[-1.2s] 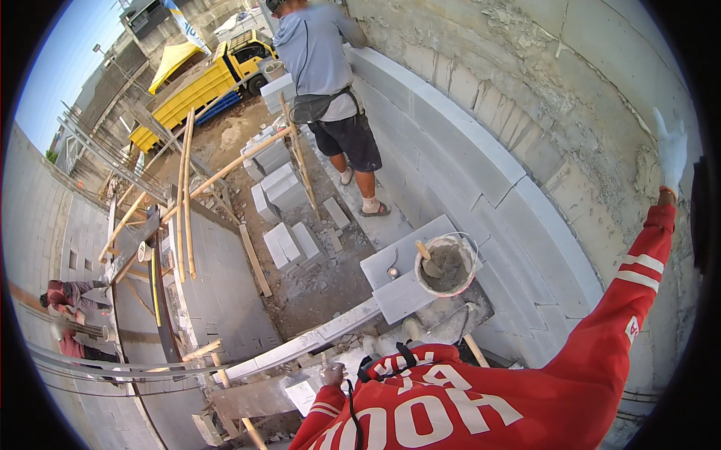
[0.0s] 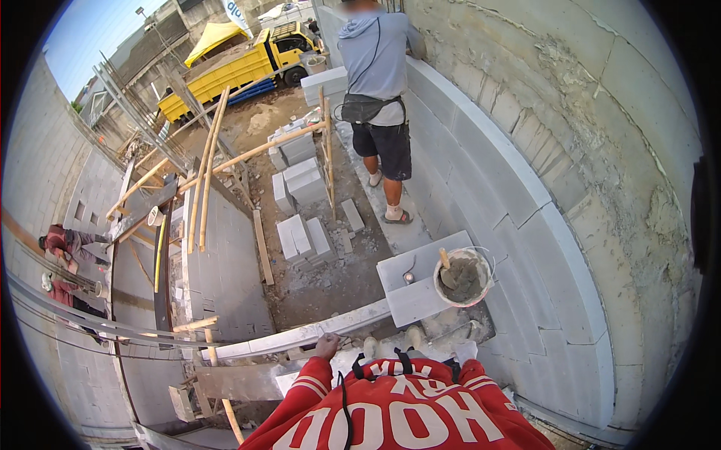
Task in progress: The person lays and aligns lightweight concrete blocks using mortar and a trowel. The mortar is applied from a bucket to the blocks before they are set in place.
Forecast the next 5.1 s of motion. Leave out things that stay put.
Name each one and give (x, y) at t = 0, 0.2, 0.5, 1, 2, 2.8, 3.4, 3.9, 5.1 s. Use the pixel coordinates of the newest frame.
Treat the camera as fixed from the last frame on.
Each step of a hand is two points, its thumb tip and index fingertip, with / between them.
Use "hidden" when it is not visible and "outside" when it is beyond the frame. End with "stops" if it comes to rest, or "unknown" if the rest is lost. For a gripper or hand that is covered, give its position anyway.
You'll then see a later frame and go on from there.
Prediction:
left hand: (337, 336)/(336, 337) (340, 354)/(340, 356) (332, 380)/(334, 380) (317, 335)/(315, 336) (440, 345)/(440, 344) outside/(516, 447) (553, 430)/(552, 423) (514, 434)/(507, 430) (410, 437)/(404, 437)
right hand: (454, 345)/(454, 346) (446, 351)/(451, 351) (453, 350)/(452, 353) (431, 379)/(429, 380) outside outside (601, 432)/(596, 429) outside (518, 320)/(523, 310)

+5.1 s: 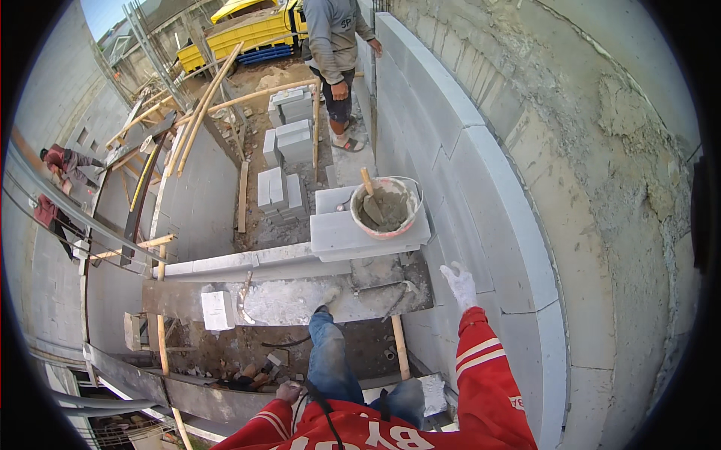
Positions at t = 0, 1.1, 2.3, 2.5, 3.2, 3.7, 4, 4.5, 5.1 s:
mortar bucket: (383, 208) (344, 233) (297, 294) (300, 293) (292, 303) stops
left hand: (301, 388)/(297, 388) (315, 224)/(328, 228) (302, 297)/(301, 304) (306, 301)/(301, 304) (390, 435)/(394, 422) unknown
right hand: (442, 266)/(454, 261) (308, 241)/(314, 233) (373, 342)/(377, 342) (396, 350)/(400, 349) (482, 388)/(485, 388) (439, 407)/(443, 404) (416, 422)/(419, 415) (418, 434)/(420, 434) (415, 434)/(415, 435)

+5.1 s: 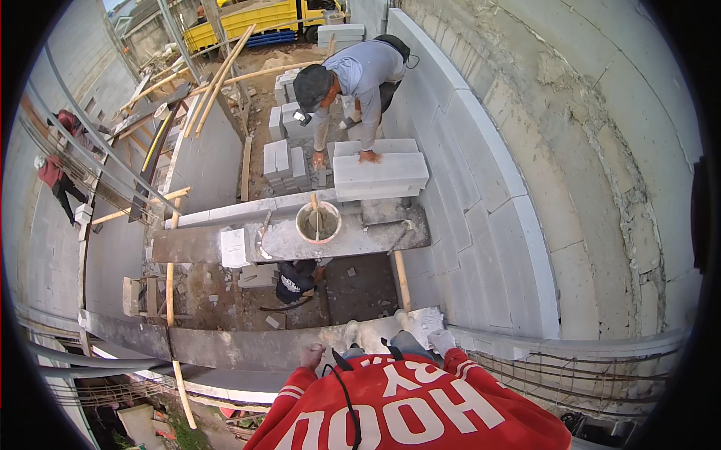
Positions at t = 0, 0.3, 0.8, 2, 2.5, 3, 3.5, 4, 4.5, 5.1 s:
right hand: (427, 337)/(427, 340) (430, 340)/(429, 342) (435, 337)/(433, 339) (430, 339)/(427, 340) (428, 340)/(426, 343) (425, 341)/(423, 343) (419, 345)/(420, 347) (415, 347)/(416, 349) (417, 345)/(418, 348) (422, 347)/(422, 349)

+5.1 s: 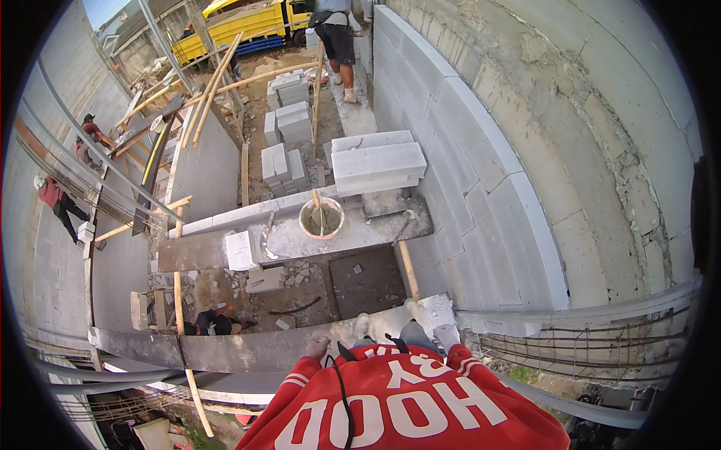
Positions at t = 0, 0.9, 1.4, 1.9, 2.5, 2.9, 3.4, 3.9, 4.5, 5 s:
left hand: (328, 338)/(327, 340) (332, 340)/(331, 342) (322, 337)/(320, 336) (330, 318)/(329, 319) (372, 277)/(367, 276) (349, 226)/(345, 229) (330, 178)/(321, 189) (321, 176)/(323, 184) (320, 169)/(321, 178) (306, 149)/(307, 160)
right hand: (434, 331)/(434, 334) (436, 331)/(435, 335) (435, 332)/(436, 335) (431, 377)/(431, 380) (478, 323)/(476, 325) (455, 232)/(459, 237) (422, 171)/(435, 174) (419, 169)/(428, 174) (387, 173)/(379, 159) (378, 169)/(375, 159)

